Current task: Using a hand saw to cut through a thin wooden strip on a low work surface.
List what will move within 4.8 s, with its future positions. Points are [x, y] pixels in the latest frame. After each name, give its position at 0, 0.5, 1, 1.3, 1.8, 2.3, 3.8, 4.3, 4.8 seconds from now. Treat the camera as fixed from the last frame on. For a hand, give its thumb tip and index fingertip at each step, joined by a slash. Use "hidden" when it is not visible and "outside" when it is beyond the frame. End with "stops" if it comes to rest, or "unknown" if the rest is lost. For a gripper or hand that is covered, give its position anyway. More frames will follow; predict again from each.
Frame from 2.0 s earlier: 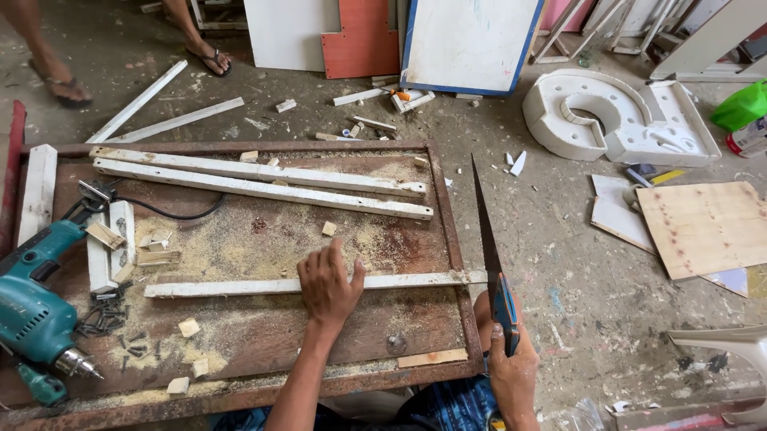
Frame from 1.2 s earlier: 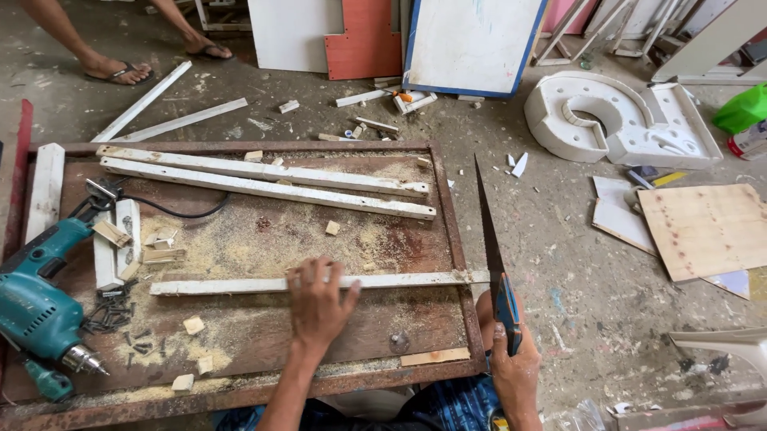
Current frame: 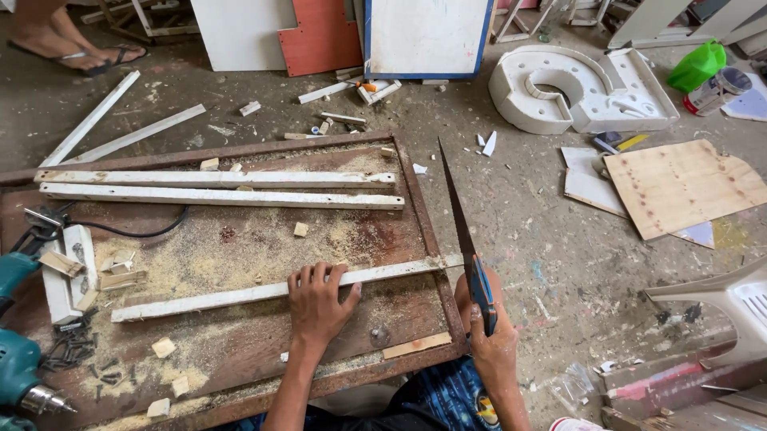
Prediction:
hand saw with blue and black handle: [466, 243] [468, 241] [468, 241] [467, 240] [467, 242] [464, 241] [468, 242] [480, 295] [501, 319]
left hand: [359, 283]/[341, 266] [359, 282]/[341, 266] [359, 282]/[342, 265] [359, 280]/[342, 264] [359, 281]/[342, 265] [411, 276]/[398, 254] [433, 262]/[413, 249] [430, 262]/[410, 251] [432, 266]/[416, 260]
right hand: [475, 310]/[472, 300] [475, 310]/[474, 320] [476, 309]/[474, 313] [477, 312]/[473, 312] [476, 312]/[472, 311] [476, 308]/[473, 295] [479, 305]/[474, 296] [496, 370]/[499, 366] [532, 381]/[537, 381]

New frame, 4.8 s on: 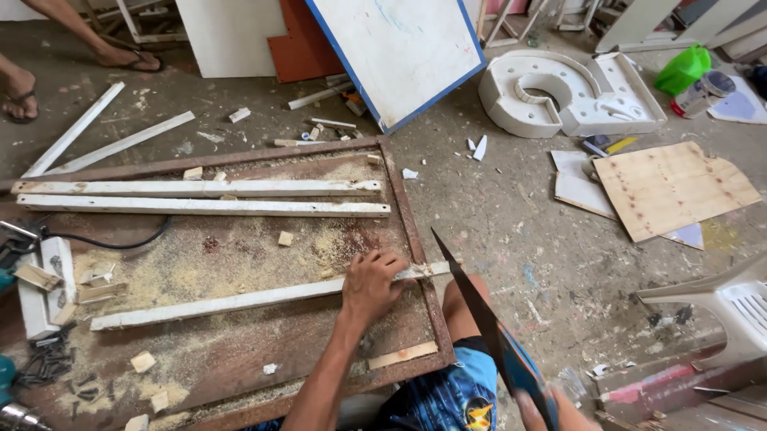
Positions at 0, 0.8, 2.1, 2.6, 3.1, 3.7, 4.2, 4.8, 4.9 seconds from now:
hand saw with blue and black handle: [489, 328] [482, 334] [502, 333] [452, 256] [450, 256] [448, 255] [479, 298] [458, 268] [470, 304]
left hand: [418, 276]/[402, 269] [400, 269]/[398, 263] [403, 265]/[394, 269] [417, 269]/[390, 270] [408, 273]/[392, 271] [416, 270]/[389, 270] [414, 272]/[392, 274] [414, 267]/[392, 268] [414, 265]/[392, 266]
right hand: [520, 392]/[526, 392] [509, 417]/[508, 403] [548, 399]/[560, 402] [468, 330]/[468, 332] unknown

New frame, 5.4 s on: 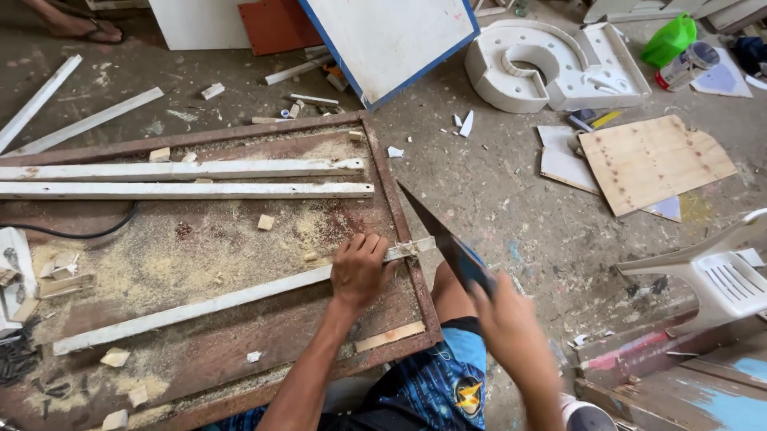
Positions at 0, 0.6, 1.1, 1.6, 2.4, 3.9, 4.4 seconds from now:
hand saw with blue and black handle: [448, 244] [438, 234] [457, 284] [457, 286] [467, 292] hidden hidden
left hand: [394, 256]/[382, 252] [404, 248]/[375, 250] [402, 255]/[380, 247] [403, 249]/[382, 249] [388, 241]/[382, 256] stops
right hand: [481, 295]/[493, 306] [451, 315]/[453, 304] [481, 373]/[485, 359] [472, 377]/[473, 373] [496, 368]/[492, 360] unknown

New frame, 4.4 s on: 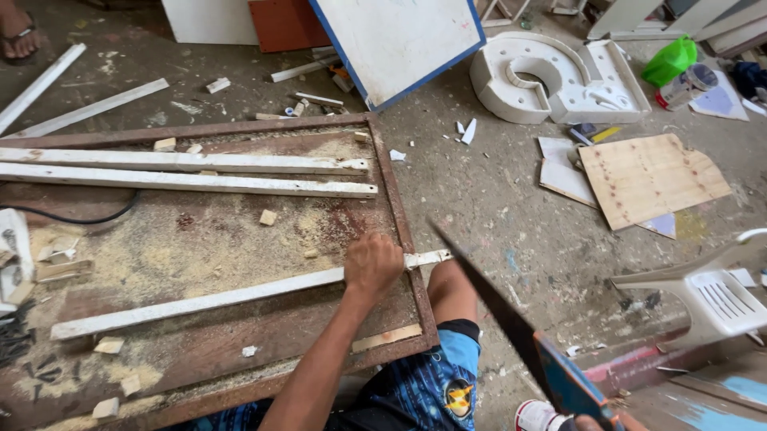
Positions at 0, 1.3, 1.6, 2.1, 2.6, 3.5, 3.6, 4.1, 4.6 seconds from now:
hand saw with blue and black handle: hidden [439, 238] [439, 234] [467, 295] [552, 339] [441, 231] [442, 235] [471, 309] [516, 320]

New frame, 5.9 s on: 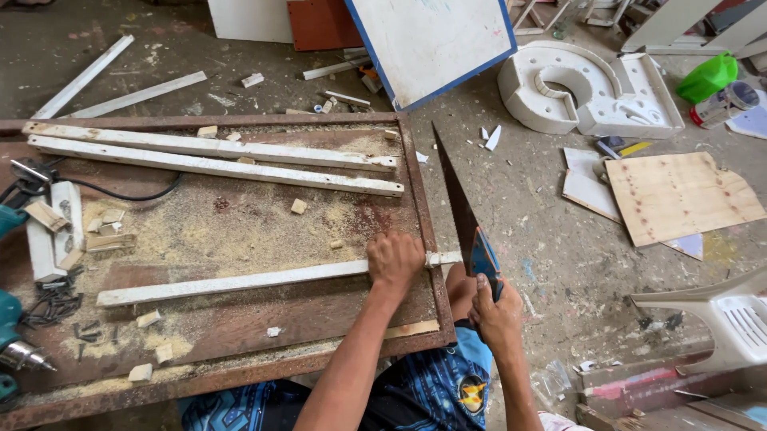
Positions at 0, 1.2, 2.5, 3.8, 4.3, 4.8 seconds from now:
hand saw with blue and black handle: [466, 225] [534, 351] [498, 320] [483, 289] [501, 308] [461, 244]
left hand: [407, 239]/[403, 253] [414, 249]/[407, 248] [445, 261]/[406, 257] stops
right hand: [480, 278]/[479, 294] [580, 399]/[576, 405] [532, 394]/[543, 388] [508, 371]/[523, 329] [529, 364]/[533, 316] [472, 311]/[485, 271]

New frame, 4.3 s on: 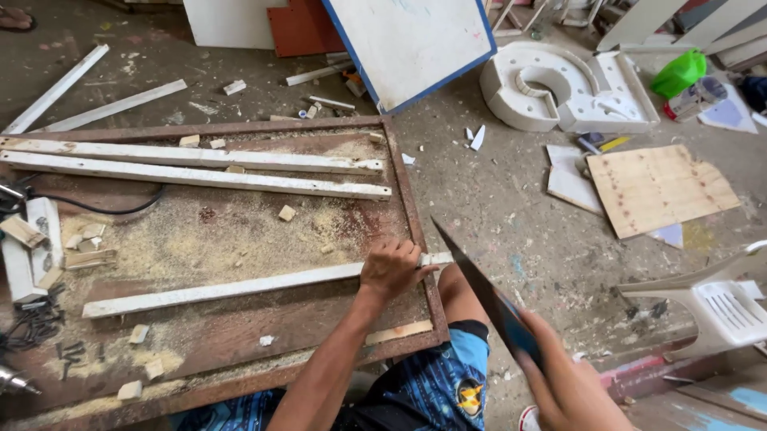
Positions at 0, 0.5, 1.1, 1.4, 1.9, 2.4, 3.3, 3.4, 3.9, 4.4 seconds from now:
hand saw with blue and black handle: [494, 305] [452, 244] [507, 331] [452, 232] [458, 241] [462, 262] [469, 294] [484, 325] [453, 240] [464, 258]
right hand: [523, 359]/[526, 312] [466, 309]/[477, 269] [551, 405]/[553, 357] [476, 288]/[476, 257] [469, 311]/[482, 278] unknown

